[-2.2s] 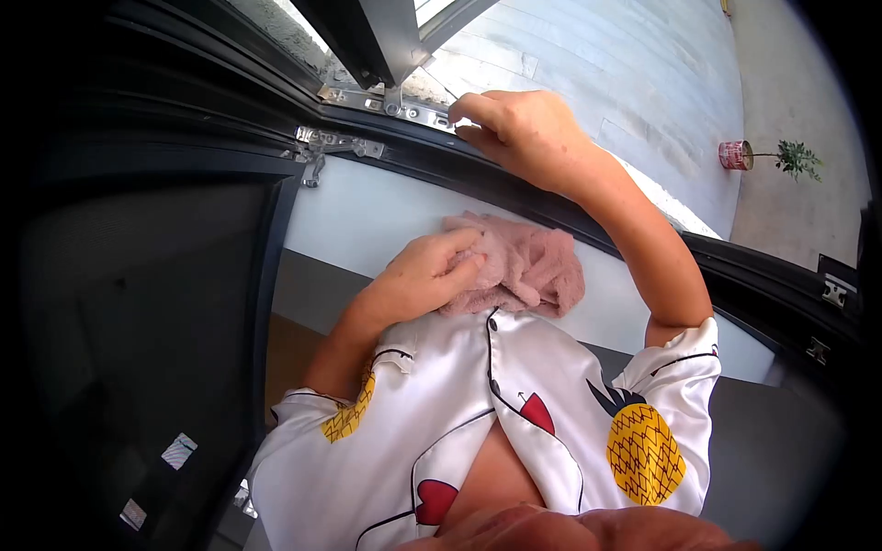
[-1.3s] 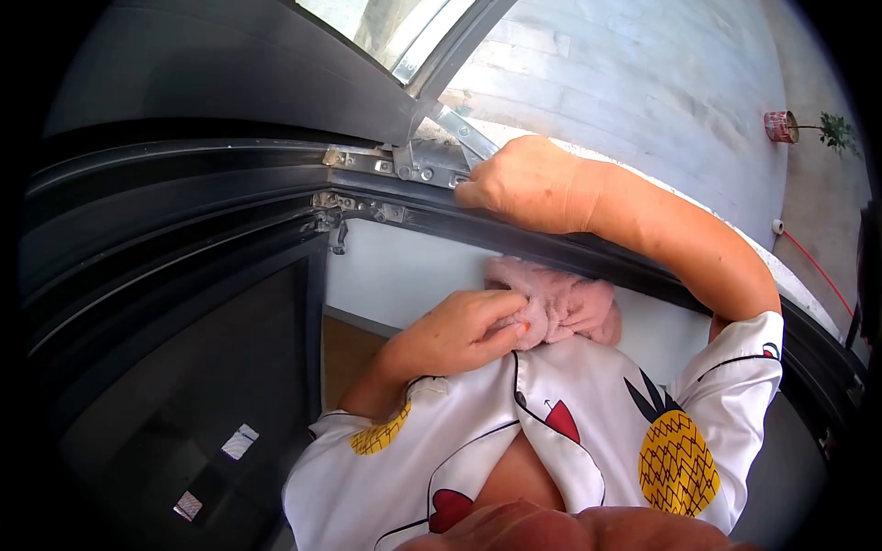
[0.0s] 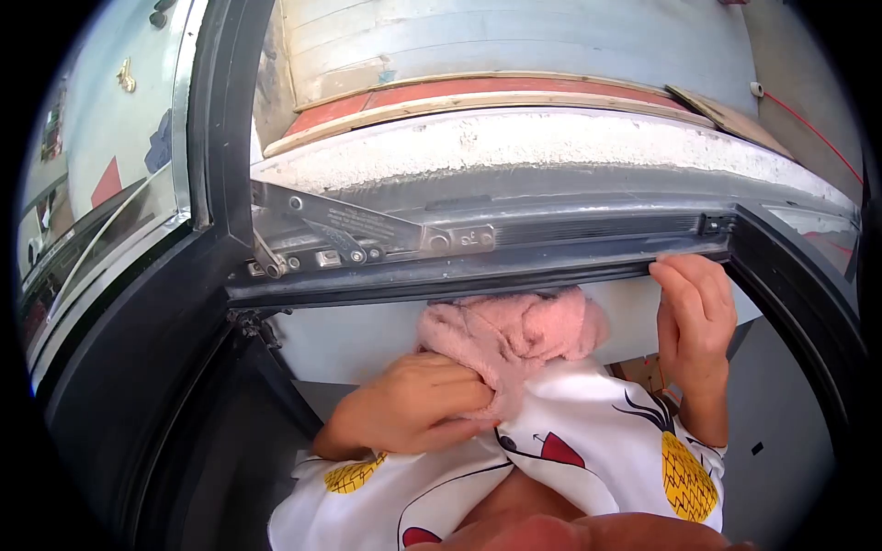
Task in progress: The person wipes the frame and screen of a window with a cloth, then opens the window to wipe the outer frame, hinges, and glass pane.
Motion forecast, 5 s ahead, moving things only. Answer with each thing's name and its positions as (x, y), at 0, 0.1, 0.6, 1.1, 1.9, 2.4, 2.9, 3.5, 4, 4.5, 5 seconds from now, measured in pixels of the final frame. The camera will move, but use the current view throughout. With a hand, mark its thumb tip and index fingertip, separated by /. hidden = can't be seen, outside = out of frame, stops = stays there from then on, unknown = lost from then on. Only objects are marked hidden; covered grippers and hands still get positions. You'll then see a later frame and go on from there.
pink cloth: (513, 335) (501, 334) (502, 357) hidden hidden hidden hidden hidden hidden hidden hidden
left hand: (481, 432)/(477, 412) (477, 427)/(477, 410) (415, 428)/(395, 354) unknown
right hand: (668, 294)/(658, 268) (663, 299)/(654, 269) (653, 358)/(657, 343) unknown

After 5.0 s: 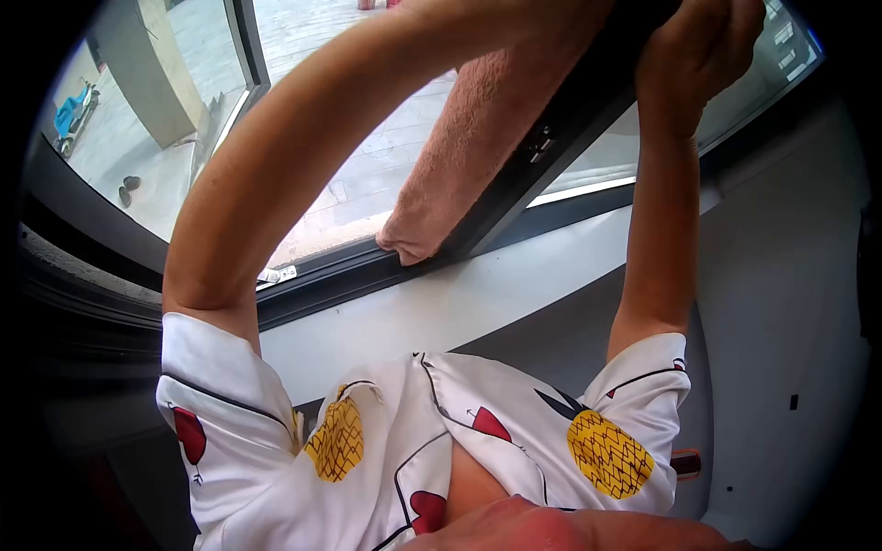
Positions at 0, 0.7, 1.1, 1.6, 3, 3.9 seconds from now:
pink cloth: (475, 138) (433, 254) (261, 233) (460, 159) (391, 246) (390, 232)
left hand: outside (431, 191)/(447, 201) (200, 250)/(257, 190) (469, 195)/(483, 165) (387, 221)/(397, 218) (440, 243)/(445, 238)

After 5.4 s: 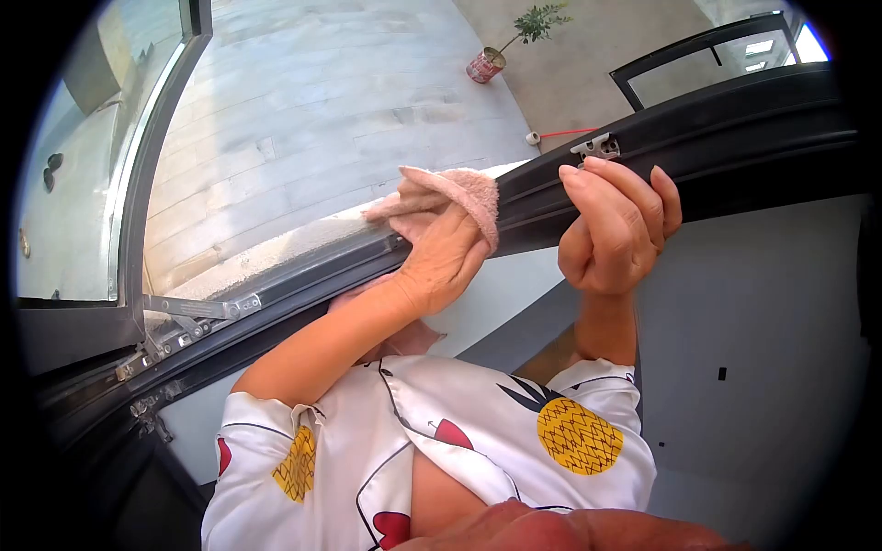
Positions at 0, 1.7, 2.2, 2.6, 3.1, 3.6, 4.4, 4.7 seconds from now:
pink cloth: (441, 204) (584, 242) (617, 338) (397, 238) (386, 232) (312, 354) (416, 477) (432, 399)
left hand: (483, 242)/(493, 209) (770, 104)/(757, 88) unknown
right hand: (588, 203)/(571, 186) (673, 218)/(699, 201) (403, 443)/(379, 428) (449, 343)/(436, 346) (455, 334)/(442, 336) (452, 349)/(439, 353) (413, 421)/(388, 356) (515, 268)/(495, 196)

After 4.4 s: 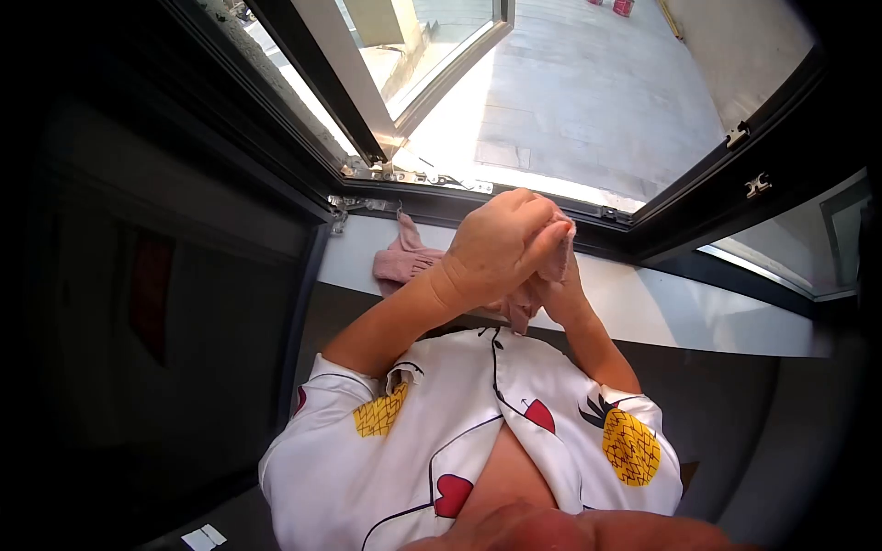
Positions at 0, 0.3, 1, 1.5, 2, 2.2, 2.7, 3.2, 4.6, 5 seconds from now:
pink cloth: (475, 287) (537, 207) (570, 89) (525, 36) (507, 78) (518, 78) (560, 99) (638, 116) (498, 145) (401, 159)
left hand: (552, 224)/(537, 214) (360, 128)/(309, 94) (197, 99)/(230, 93) (181, 98)/(211, 83) (177, 99)/(210, 82) (180, 107)/(200, 99) (197, 124)/(149, 121) (171, 116)/(184, 98) (185, 131)/(165, 108) (320, 191)/(316, 155)
right hand: (510, 263)/(531, 201) (608, 114)/(608, 84) (596, 14)/(618, 20) (526, 4)/(551, 8) (527, 12)/(532, 16) (530, 14)/(533, 19) (585, 49)/(589, 51) (641, 66)/(669, 70) (499, 118)/(501, 100) (401, 179)/(394, 151)

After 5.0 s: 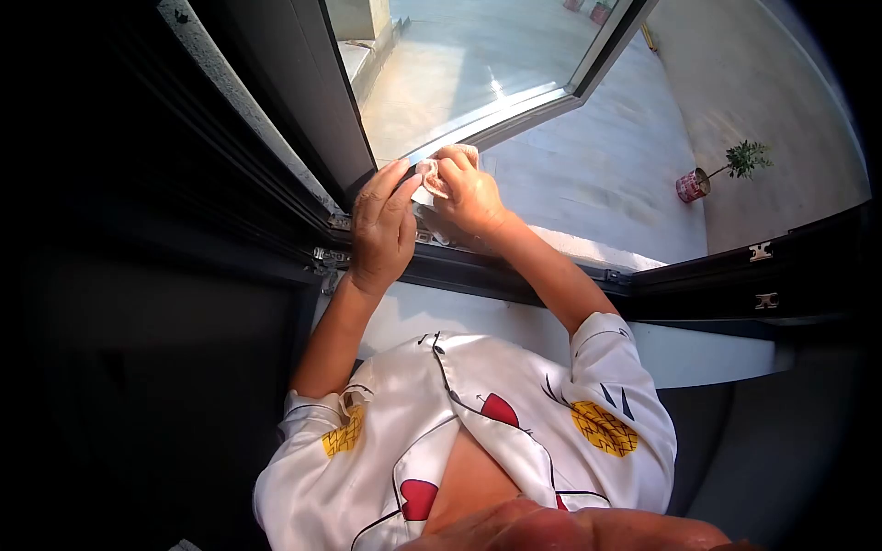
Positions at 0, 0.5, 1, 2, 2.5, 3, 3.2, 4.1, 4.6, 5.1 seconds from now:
pink cloth: (438, 179) (416, 196) (432, 233) (464, 242) (465, 248) (440, 216) (420, 238) (437, 224) (382, 102) (371, 42)
left hand: (406, 203)/(416, 176) (390, 216)/(377, 197) (416, 248)/(426, 230) (432, 271)/(455, 267) (429, 274)/(452, 269) (406, 236)/(408, 219) (392, 239)/(387, 219) (395, 238)/(386, 202) (310, 142)/(298, 108) outside
right hand: (436, 195)/(435, 173) (405, 234)/(394, 212) (447, 211)/(440, 182) (474, 207)/(468, 200) (505, 233)/(506, 225) (443, 161)/(441, 151) (396, 184)/(397, 164) (448, 186)/(439, 181) outside unknown

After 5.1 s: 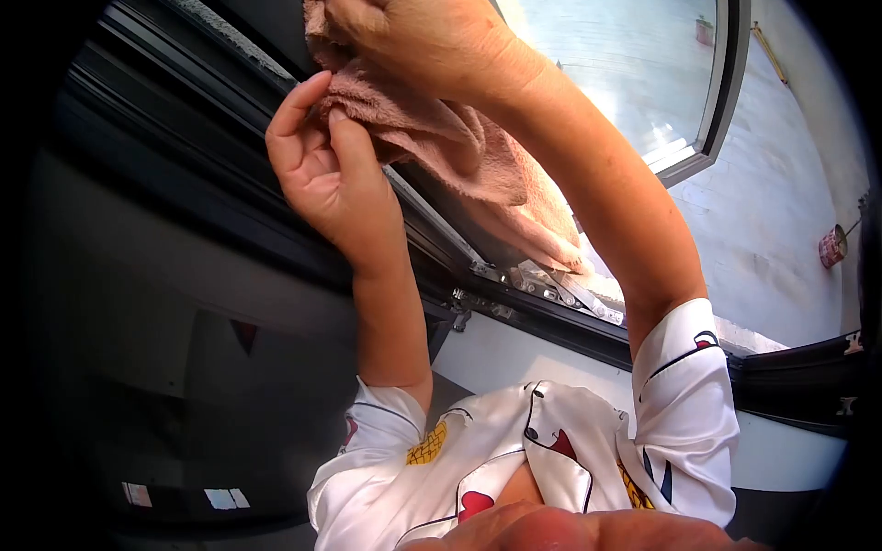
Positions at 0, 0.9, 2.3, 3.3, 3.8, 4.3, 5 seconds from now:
pink cloth: (455, 152) (528, 296) (448, 191) (601, 267) (609, 317) (612, 322) (587, 335)
dark-framed glass window sash: (606, 76) (606, 76) (606, 76) (606, 76) (606, 76) (581, 94) (614, 128)
left hand: (351, 117)/(321, 81) (496, 278)/(506, 265) (384, 93)/(361, 45) (580, 274)/(560, 214) (621, 305)/(642, 290) (614, 313)/(627, 310) (602, 314)/(606, 300)
right hand: outside (527, 256)/(531, 248) outside (636, 220)/(630, 195) (761, 91)/(772, 92) (731, 50)/(736, 51) (754, 84)/(767, 85)

